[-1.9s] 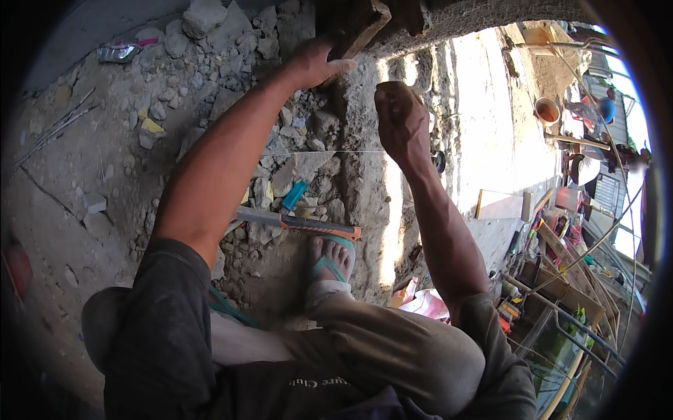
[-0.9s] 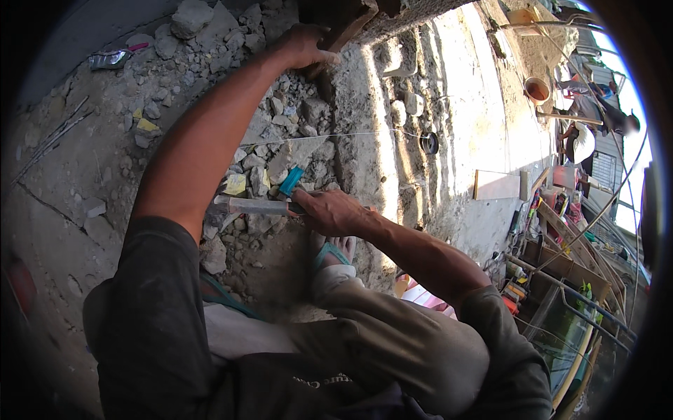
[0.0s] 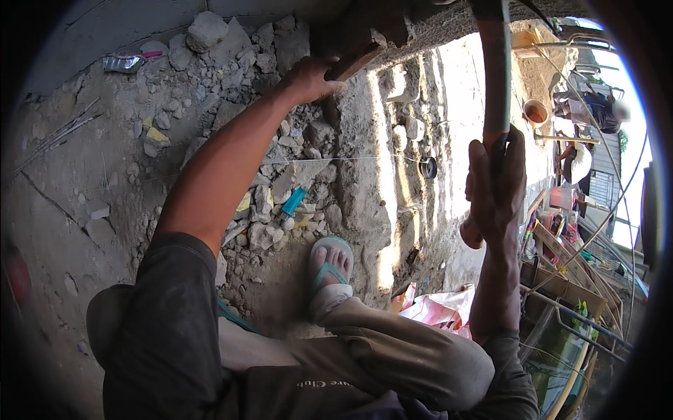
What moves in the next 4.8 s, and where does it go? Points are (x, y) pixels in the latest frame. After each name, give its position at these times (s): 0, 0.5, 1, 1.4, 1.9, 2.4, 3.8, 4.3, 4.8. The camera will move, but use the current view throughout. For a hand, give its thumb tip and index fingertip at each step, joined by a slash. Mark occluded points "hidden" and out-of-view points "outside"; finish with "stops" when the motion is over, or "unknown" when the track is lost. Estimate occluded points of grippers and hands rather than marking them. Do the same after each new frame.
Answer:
claw hammer with orange and grey handle: (496, 94) (539, 114) (444, 118) (444, 113) (514, 100) (505, 111) (271, 58) (299, 78) (270, 74)
left hand: (343, 89)/(339, 64) (347, 93)/(339, 66) (352, 94)/(342, 66) (351, 93)/(344, 67) (344, 99)/(336, 73) (352, 91)/(340, 59) (355, 58)/(373, 51) (374, 57)/(386, 52) (374, 60)/(381, 56)
right hand: (474, 142)/(485, 139) (479, 144)/(489, 142) (452, 151)/(464, 154) (440, 154)/(453, 150) (476, 143)/(483, 146) (484, 141)/(485, 151) (333, 72)/(315, 51) (353, 75)/(332, 62) (328, 72)/(316, 60)

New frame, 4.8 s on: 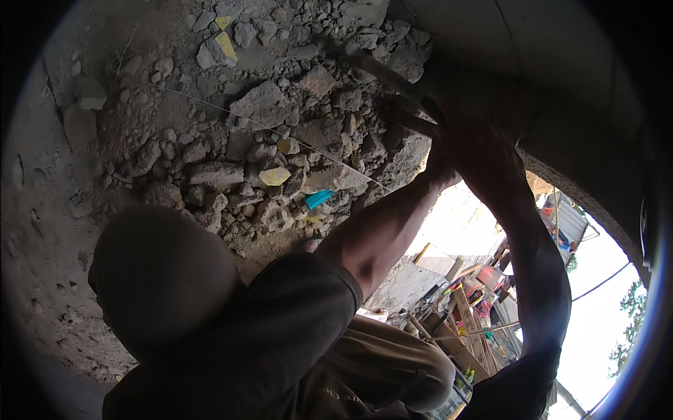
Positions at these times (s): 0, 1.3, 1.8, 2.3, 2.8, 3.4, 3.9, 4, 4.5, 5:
claw hammer with orange and grey handle: (405, 88) (466, 52) (429, 95) (420, 118) (420, 102) (469, 261) (321, 251) (313, 246) stops
thin white string line: (303, 143) (303, 143) (303, 143) (303, 143) (303, 143) (303, 143) (303, 143) (303, 143) (289, 109) (286, 104)
left hand: (468, 133)/(472, 132) (478, 147)/(473, 140) (481, 152)/(478, 148) (471, 143)/(471, 141) (476, 153)/(472, 146) (409, 153)/(426, 126) (286, 130)/(290, 112) (284, 131)/(289, 114) (280, 130)/(278, 117) (261, 120)/(268, 104)
right hand: (451, 134)/(447, 112) (468, 124)/(479, 105) (460, 153)/(468, 134) (460, 146)/(462, 132) (454, 153)/(458, 146) (453, 298)/(458, 289) (342, 284)/(345, 270) (335, 278)/(337, 261) (331, 222)/(329, 207) (330, 199)/(331, 184)

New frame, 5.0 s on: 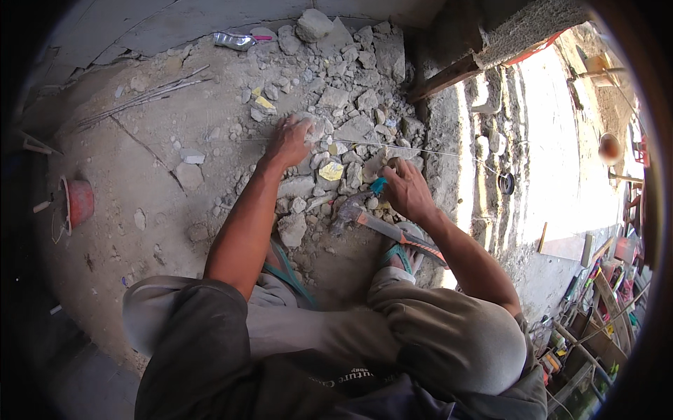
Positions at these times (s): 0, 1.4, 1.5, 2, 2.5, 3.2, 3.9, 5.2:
thin white string line: (357, 143) (440, 45) (433, 52) (415, 84) (355, 82) (358, 82) (416, 107) (416, 100)
left hand: (311, 142)/(310, 131) (405, 33)/(400, 28) (405, 41)/(400, 38) (399, 81)/(400, 83) (404, 85)/(407, 88) (410, 87)/(413, 88) (402, 86)/(408, 81) (405, 88)/(413, 87)
right hand: (389, 182)/(383, 169) (495, 73)/(500, 77) (485, 78)/(490, 83) (451, 93)/(456, 92) (446, 114)/(442, 106) (423, 132)/(424, 114) (418, 125)/(418, 118) (426, 122)/(415, 121)

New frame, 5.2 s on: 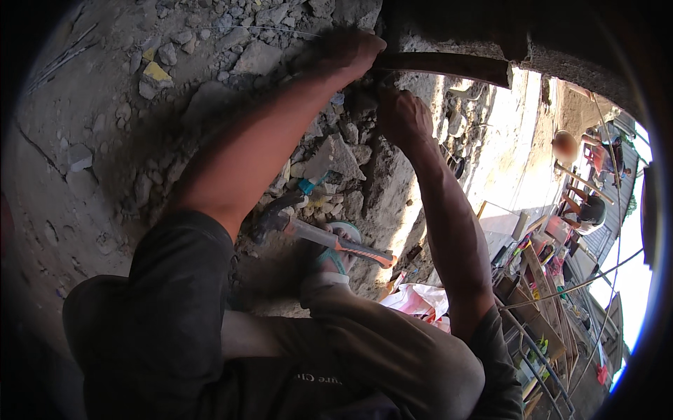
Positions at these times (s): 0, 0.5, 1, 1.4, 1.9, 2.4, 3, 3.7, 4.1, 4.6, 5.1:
thin white string line: (381, 70) (385, 77) (362, 46) (389, 73) (447, 57) (452, 44) (392, 71) (380, 59) (388, 71) (389, 97) (399, 104)
left hand: (367, 48)/(378, 48) (364, 50)/(376, 44) (369, 84)/(376, 82) (369, 65)/(367, 68) (378, 49)/(381, 57) (379, 48)/(379, 55) (386, 38)/(378, 42) (355, 33)/(347, 39) (372, 24)/(366, 24) (407, 41)/(406, 36) (413, 51)/(415, 45)
right hand: (388, 102)/(372, 96) (382, 104)/(370, 95) (381, 102)/(371, 93) (443, 123)/(440, 115) (531, 71)/(531, 72) (530, 62)/(536, 66) (443, 115)/(443, 117) (393, 104)/(390, 103) (388, 111)/(386, 113) (379, 144)/(378, 145) (436, 80)/(435, 77)

